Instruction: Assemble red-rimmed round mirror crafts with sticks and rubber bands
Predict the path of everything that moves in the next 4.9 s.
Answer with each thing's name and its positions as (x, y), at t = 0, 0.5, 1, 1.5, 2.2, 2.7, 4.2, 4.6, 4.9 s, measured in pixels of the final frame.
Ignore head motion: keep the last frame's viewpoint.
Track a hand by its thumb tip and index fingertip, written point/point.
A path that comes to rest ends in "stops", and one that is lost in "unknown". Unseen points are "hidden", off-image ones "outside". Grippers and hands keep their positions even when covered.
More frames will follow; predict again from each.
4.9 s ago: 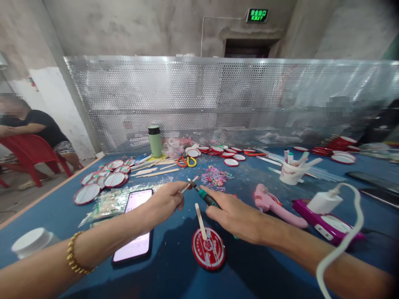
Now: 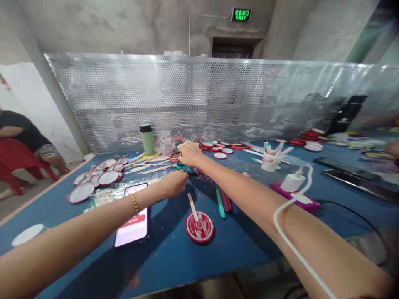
pink hot glue gun: (247, 176) (255, 190) (249, 186) (257, 173) (220, 182) (220, 184) stops
left hand: (182, 184)/(184, 187) (193, 201)/(197, 206) (194, 211)/(197, 217) (187, 206)/(191, 211) (182, 200)/(183, 203) (181, 201)/(184, 204) (181, 199)/(183, 203) (180, 195)/(180, 199) (181, 195)/(182, 199)
right hand: (176, 156)/(178, 150) (268, 186)/(265, 190) (255, 191)/(253, 192) (249, 175)/(250, 178) (213, 189)/(224, 203) (214, 188)/(221, 205) (213, 191)/(222, 206) stops

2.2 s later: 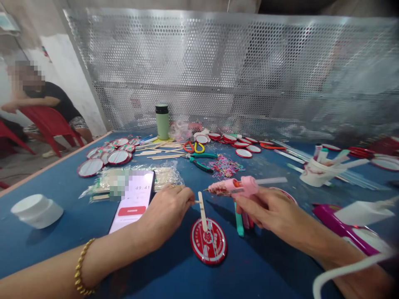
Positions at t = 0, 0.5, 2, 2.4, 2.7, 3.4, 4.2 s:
pink hot glue gun: (243, 189) (243, 190) (240, 191) (240, 191) (240, 192) (243, 191) (253, 187)
thin wooden stick piece: (197, 202) (198, 199) (200, 198) (198, 192) (199, 193) (200, 192) (202, 191)
left hand: (191, 200)/(191, 203) (190, 200)/(192, 203) (190, 199)/(191, 203) (189, 193)/(189, 197) stops
right hand: (234, 198)/(246, 219) (237, 197)/(241, 218) (234, 200)/(242, 220) (234, 204)/(241, 221) (234, 202)/(242, 222) (235, 201)/(239, 217) (245, 196)/(249, 217)

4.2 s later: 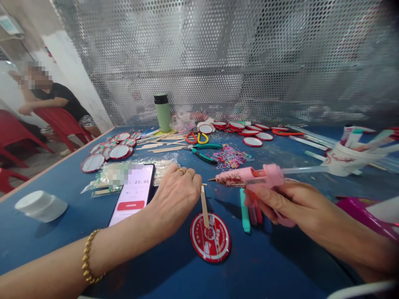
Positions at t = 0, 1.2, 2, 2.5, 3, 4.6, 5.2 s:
pink hot glue gun: (262, 179) (263, 180) hidden hidden hidden (264, 179) (311, 181)
left hand: (192, 185)/(192, 193) (196, 187)/(195, 193) (197, 187)/(195, 193) (198, 186)/(195, 194) (197, 186)/(195, 192) (196, 186)/(202, 192) (196, 187)/(202, 192)
right hand: (251, 190)/(257, 213) (253, 190)/(266, 219) unknown

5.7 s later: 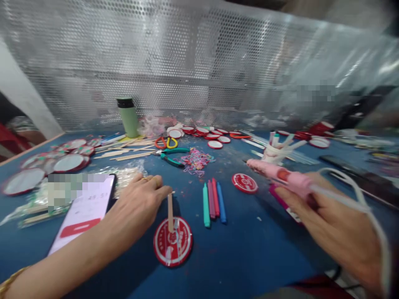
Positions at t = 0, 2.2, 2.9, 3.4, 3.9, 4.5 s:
red-rimmed round mirror with stick handle: (173, 240) (179, 239) (183, 235) (173, 240) (165, 252) (172, 240)
pink hot glue gun: (289, 179) (258, 194) stops
thin wooden stick piece: hidden (171, 192) (171, 190) (197, 163) (193, 165) (177, 173)
left hand: (163, 191)/(171, 195) (180, 224)/(169, 201) (180, 238)/(179, 194) (169, 271)/(166, 186) (131, 271)/(171, 202) (169, 226)/(180, 213)

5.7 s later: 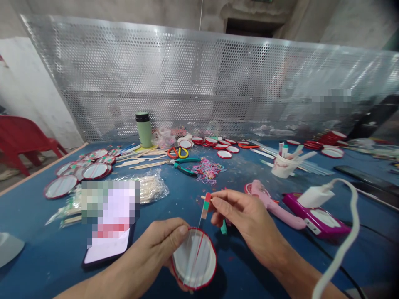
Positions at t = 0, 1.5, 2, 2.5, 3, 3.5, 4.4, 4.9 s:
red-rimmed round mirror with stick handle: (194, 257) (195, 259) (194, 236) (195, 240) (195, 241) (196, 240) stops
thin wooden stick piece: (208, 198) (207, 199) (194, 184) (195, 186) (195, 185) (197, 184) stops
left hand: (196, 226)/(195, 256) (198, 228)/(198, 254) (188, 213)/(203, 228) (186, 193)/(183, 201) (177, 152)/(181, 177) (189, 163)/(190, 181) (203, 189)/(201, 192) (203, 190)/(202, 192)
right hand: (210, 196)/(206, 204) (211, 197)/(207, 206) (205, 205)/(202, 220) (199, 217)/(197, 232) (200, 219)/(194, 229) (201, 216)/(197, 230) (203, 218)/(196, 230) (202, 220)/(196, 232)

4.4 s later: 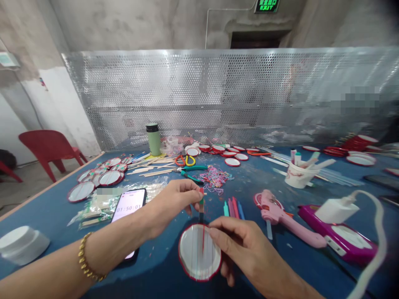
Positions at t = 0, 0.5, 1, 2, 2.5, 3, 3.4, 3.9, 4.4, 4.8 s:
red-rimmed round mirror with stick handle: (200, 252) (200, 252) (200, 252) (201, 253) (205, 244) (205, 242) (204, 246) (205, 258) stops
thin wooden stick piece: (202, 193) (202, 193) (203, 193) (203, 194) (209, 189) (207, 189) (204, 193) (207, 196) (205, 197) (211, 198)
left hand: (206, 197)/(204, 201) (206, 198)/(204, 201) (206, 198)/(205, 201) (207, 194)/(205, 202) (200, 185)/(199, 192) (201, 268)/(185, 221) (203, 258)/(187, 222) unknown
right hand: (205, 227)/(200, 240) (204, 229)/(200, 242) (204, 228)/(202, 246) (206, 229)/(203, 244) (211, 223)/(205, 232) (211, 221)/(206, 231) (209, 226)/(205, 237) (211, 238)/(210, 248) (213, 244)/(207, 249) (213, 248)/(204, 255)

